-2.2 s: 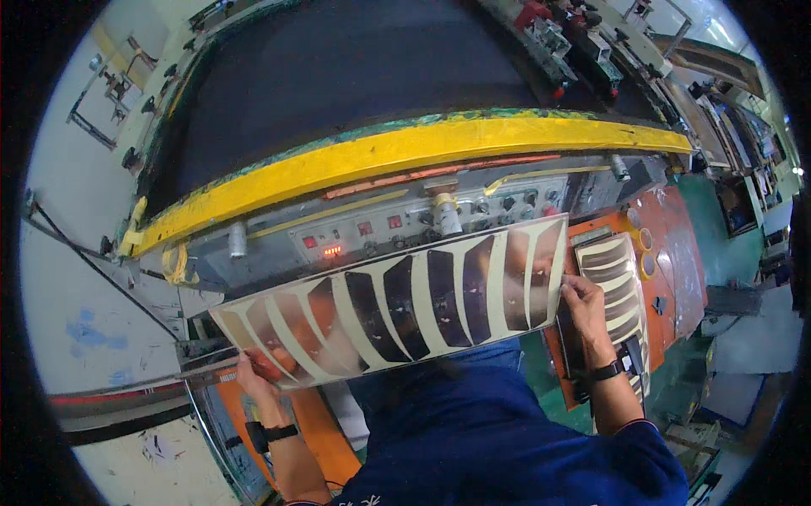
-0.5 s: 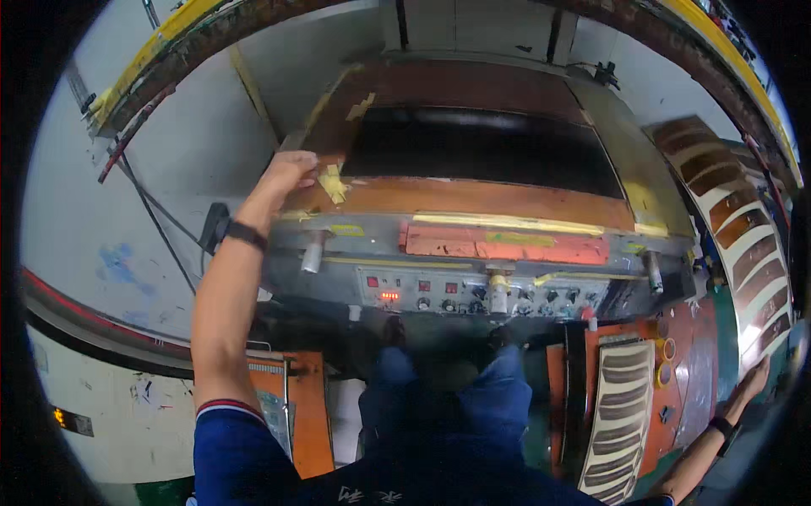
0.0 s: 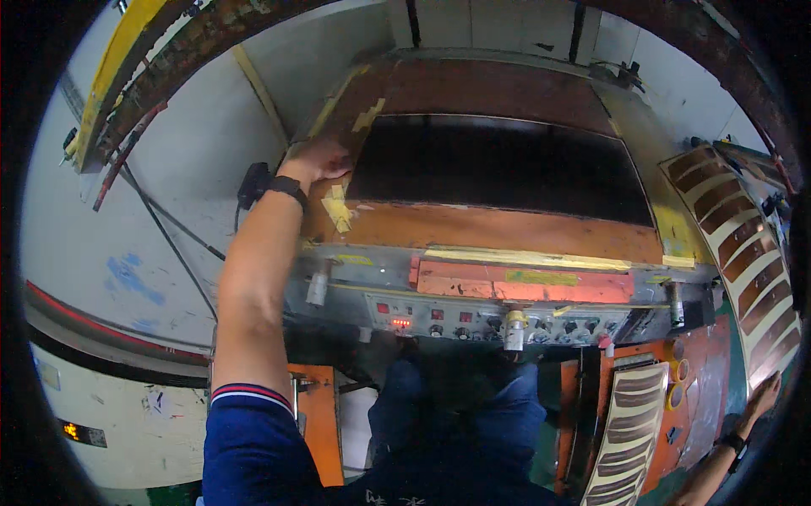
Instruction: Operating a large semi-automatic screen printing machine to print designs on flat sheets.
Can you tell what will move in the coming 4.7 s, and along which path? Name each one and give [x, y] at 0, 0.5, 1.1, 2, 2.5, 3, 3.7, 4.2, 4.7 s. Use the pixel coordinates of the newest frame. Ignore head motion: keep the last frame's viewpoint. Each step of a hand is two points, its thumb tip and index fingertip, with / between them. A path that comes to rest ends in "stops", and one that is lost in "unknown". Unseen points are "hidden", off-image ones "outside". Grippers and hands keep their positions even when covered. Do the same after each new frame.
patterned sheet with brown curved shapes: [741, 253] [734, 255] [603, 148] [510, 156] [507, 159] [511, 161] [503, 161] [490, 163] [460, 168]
glossy black sheet: [497, 164] [490, 162] [244, 265] [210, 284] [209, 285] [209, 282] [211, 285] [202, 294] [161, 331]
left hand: [342, 144]/[347, 145] [327, 143]/[334, 142] [134, 371]/[136, 362] [130, 400]/[134, 393] [128, 400]/[130, 392] [130, 401]/[133, 394] [132, 404]/[135, 397] [131, 407]/[137, 396] [140, 449]/[141, 444]
right hand: [777, 373]/[778, 371] [773, 376]/[773, 370] [733, 259]/[724, 249] [667, 175]/[661, 175] [663, 177]/[655, 174] [666, 180]/[659, 177] [656, 175]/[653, 167] [610, 159]/[609, 150] [277, 146]/[267, 170]

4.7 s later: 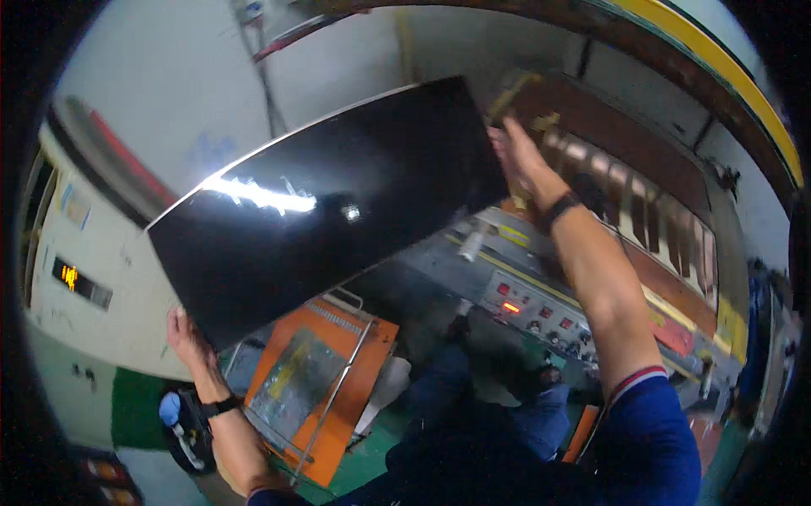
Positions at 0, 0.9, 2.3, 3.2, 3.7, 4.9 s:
glossy black sheet: [329, 202] [260, 304] [249, 318] [256, 307] stops
cream sheet with brown curved shapes: [639, 465] [639, 465] [639, 465] [639, 465] [639, 465] [616, 505]
left hand: [179, 307]/[184, 303] [192, 411]/[194, 405] [207, 416]/[195, 414] [190, 395]/[170, 388] [293, 242]/[283, 225] [474, 136]/[470, 145]
right hand: [509, 117]/[482, 128] [328, 205]/[323, 193] [292, 252]/[275, 235] [311, 260]/[302, 250] [517, 316]/[515, 304] [596, 487]/[595, 480]

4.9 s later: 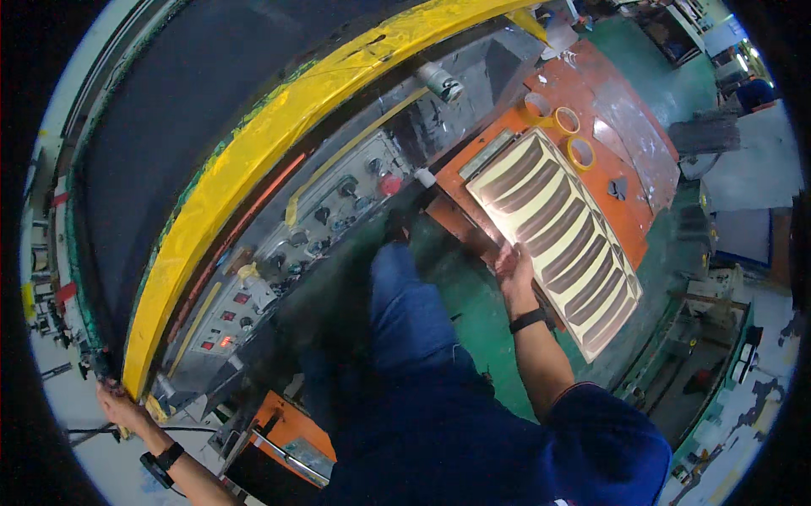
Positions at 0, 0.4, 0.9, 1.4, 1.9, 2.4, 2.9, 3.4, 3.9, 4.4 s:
patterned sheet with brown curved shapes: hidden hidden hidden hidden hidden hidden hidden hidden [123, 220] [134, 191]
cream sheet with brown curved shapes: [560, 240] [562, 239] [568, 238] [559, 239] [487, 272] stops
left hand: [98, 383]/[104, 378] [100, 384]/[106, 379] [101, 386]/[107, 381] [99, 381]/[104, 376] [104, 386]/[104, 374] [111, 390]/[110, 379] [113, 393]/[112, 381] [138, 414]/[135, 402] [101, 302]/[101, 295] [105, 257]/[112, 258]
right hand: [521, 243]/[510, 242] [527, 240]/[517, 241] [547, 241]/[531, 241] [529, 249]/[516, 247] [426, 214]/[420, 206] [203, 267]/[181, 268] [215, 260]/[184, 268] [244, 278]/[202, 291] [280, 242]/[254, 237] [314, 119]/[307, 102]

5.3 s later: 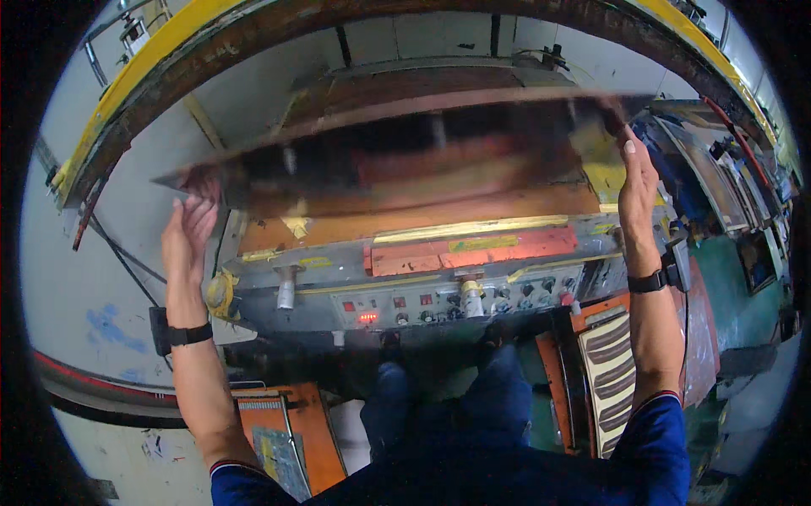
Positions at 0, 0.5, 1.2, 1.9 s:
patterned sheet with brown curved shapes: [412, 152] [410, 150] [437, 148] [440, 150]
left hand: [183, 202]/[197, 197] [260, 164]/[264, 155] [307, 177]/[303, 156] [306, 186]/[300, 162]
right hand: [631, 145]/[627, 126] [602, 127]/[591, 126] [607, 132]/[604, 123] [612, 132]/[606, 132]

